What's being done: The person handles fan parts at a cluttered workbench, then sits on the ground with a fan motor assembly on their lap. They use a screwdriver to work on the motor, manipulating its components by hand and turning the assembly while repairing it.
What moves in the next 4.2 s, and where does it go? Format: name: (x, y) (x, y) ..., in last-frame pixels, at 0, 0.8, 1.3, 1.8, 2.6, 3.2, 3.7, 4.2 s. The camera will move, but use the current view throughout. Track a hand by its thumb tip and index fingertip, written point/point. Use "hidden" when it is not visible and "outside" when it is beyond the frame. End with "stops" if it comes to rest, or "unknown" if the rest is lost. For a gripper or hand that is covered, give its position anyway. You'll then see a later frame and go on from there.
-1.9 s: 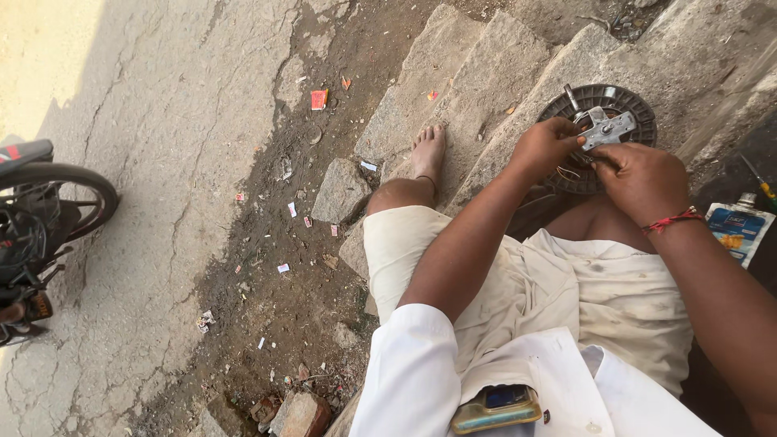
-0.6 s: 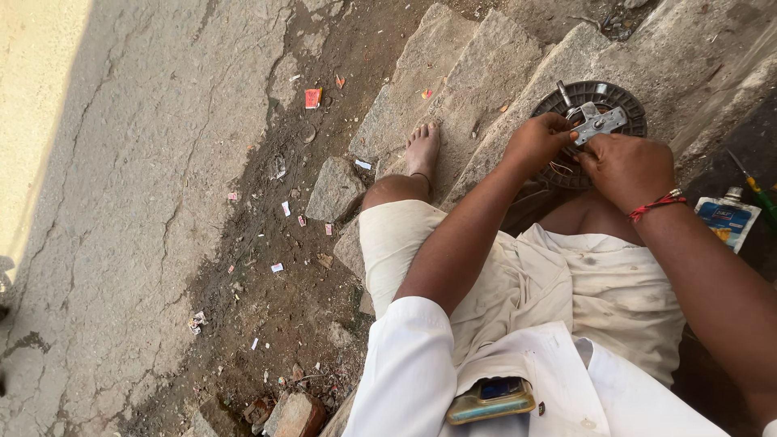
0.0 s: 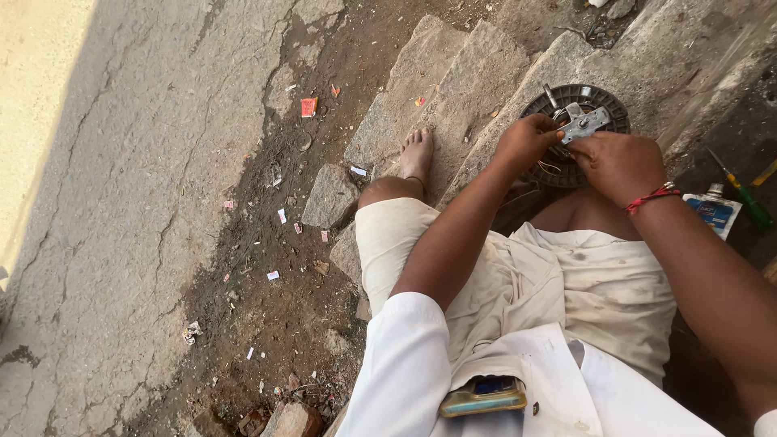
green-handled screwdriver: (737, 186) (742, 179) (748, 183) (688, 142) (634, 137) (626, 138) (609, 137) (612, 138)
left hand: (568, 132)/(557, 124) (564, 133)/(552, 126) (571, 131)/(561, 121) (578, 133)/(569, 126) (584, 133)/(574, 123) stops
right hand: (571, 149)/(568, 145) (735, 165)/(746, 153) (748, 191)/(767, 185) (708, 159)/(707, 149) (656, 147)/(652, 128) (646, 147)/(640, 126) (628, 142)/(636, 120) (640, 146)/(635, 113)

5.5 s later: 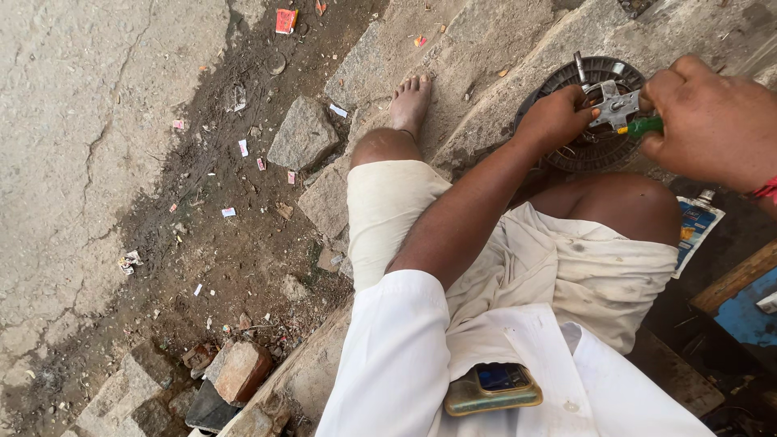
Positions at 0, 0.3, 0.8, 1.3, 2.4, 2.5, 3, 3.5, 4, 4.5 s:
right hand: (649, 140)/(655, 104) (641, 127)/(657, 106) (642, 135)/(655, 119) (643, 137)/(655, 120) (649, 134)/(670, 119) (646, 128)/(674, 114) (654, 136)/(669, 119) (650, 133)/(653, 119) (653, 133)/(653, 113) (650, 134)/(646, 104)

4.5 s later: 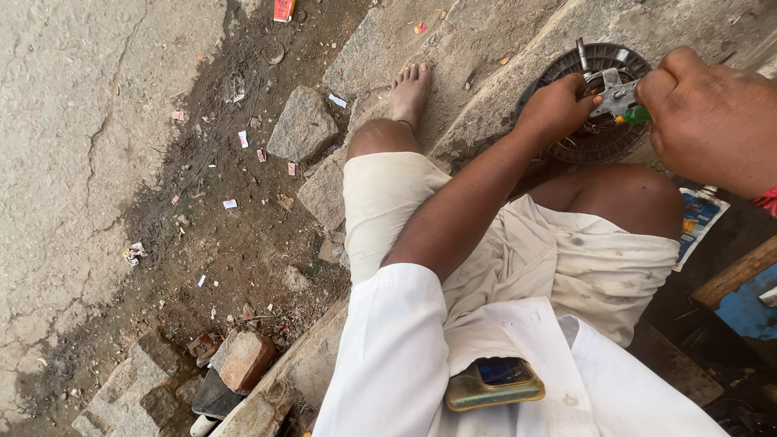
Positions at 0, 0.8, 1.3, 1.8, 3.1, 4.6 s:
right hand: (649, 124)/(646, 93) (641, 119)/(662, 101) (637, 116)/(662, 98) (642, 119)/(656, 97) (656, 130)/(652, 102) (659, 124)/(656, 92)

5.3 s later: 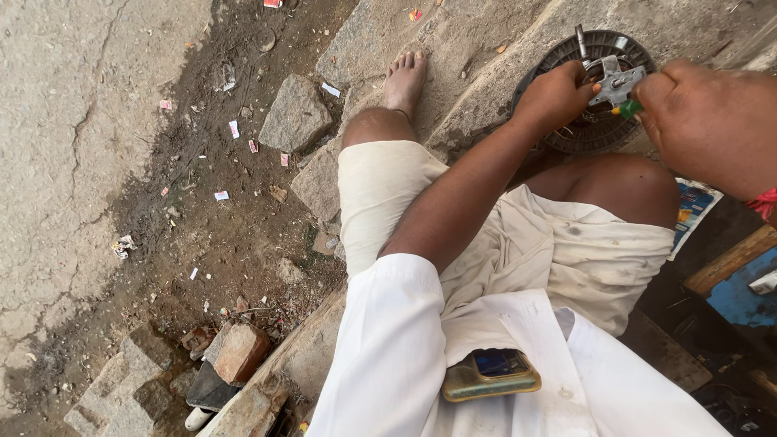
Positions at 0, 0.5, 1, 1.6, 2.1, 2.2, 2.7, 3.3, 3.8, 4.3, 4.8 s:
right hand: (640, 118)/(647, 94) (637, 113)/(650, 95) (653, 118)/(650, 97) (639, 104)/(658, 91) (645, 109)/(676, 96) (649, 110)/(678, 90) (640, 109)/(675, 85) (654, 101)/(675, 79) (641, 108)/(673, 90) (638, 106)/(654, 80) (641, 106)/(661, 80)

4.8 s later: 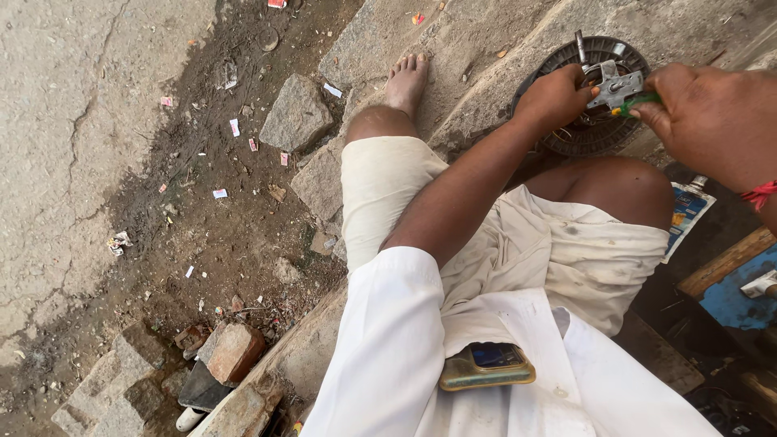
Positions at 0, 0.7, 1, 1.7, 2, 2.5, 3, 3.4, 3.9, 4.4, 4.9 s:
right hand: (634, 111)/(654, 87) (643, 114)/(660, 85) (632, 123)/(652, 109) (623, 114)/(655, 105) (638, 115)/(638, 95) (637, 119)/(639, 103) (639, 111)/(643, 98) (645, 100)/(667, 75) (616, 127)/(648, 117) (633, 107)/(672, 97) (635, 119)/(654, 106)

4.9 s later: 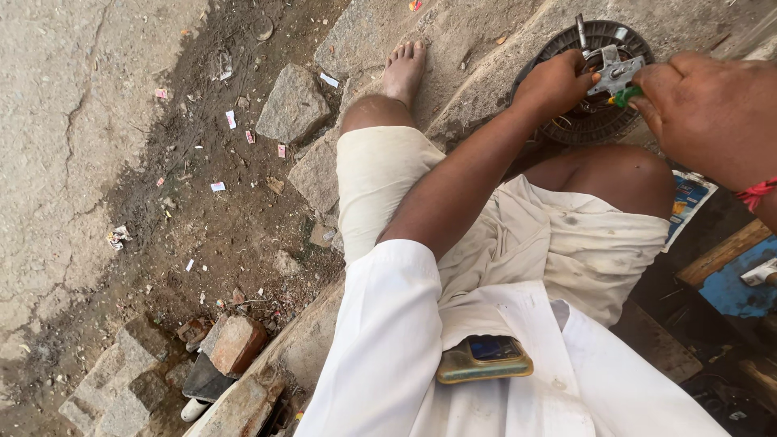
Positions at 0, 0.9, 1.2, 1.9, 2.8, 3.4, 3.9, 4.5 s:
right hand: (634, 105)/(653, 91) (631, 107)/(661, 91) (650, 104)/(650, 86) (632, 101)/(656, 84) (639, 100)/(653, 76) (633, 96)/(657, 81) (637, 92)/(665, 81) (638, 91)/(644, 61)

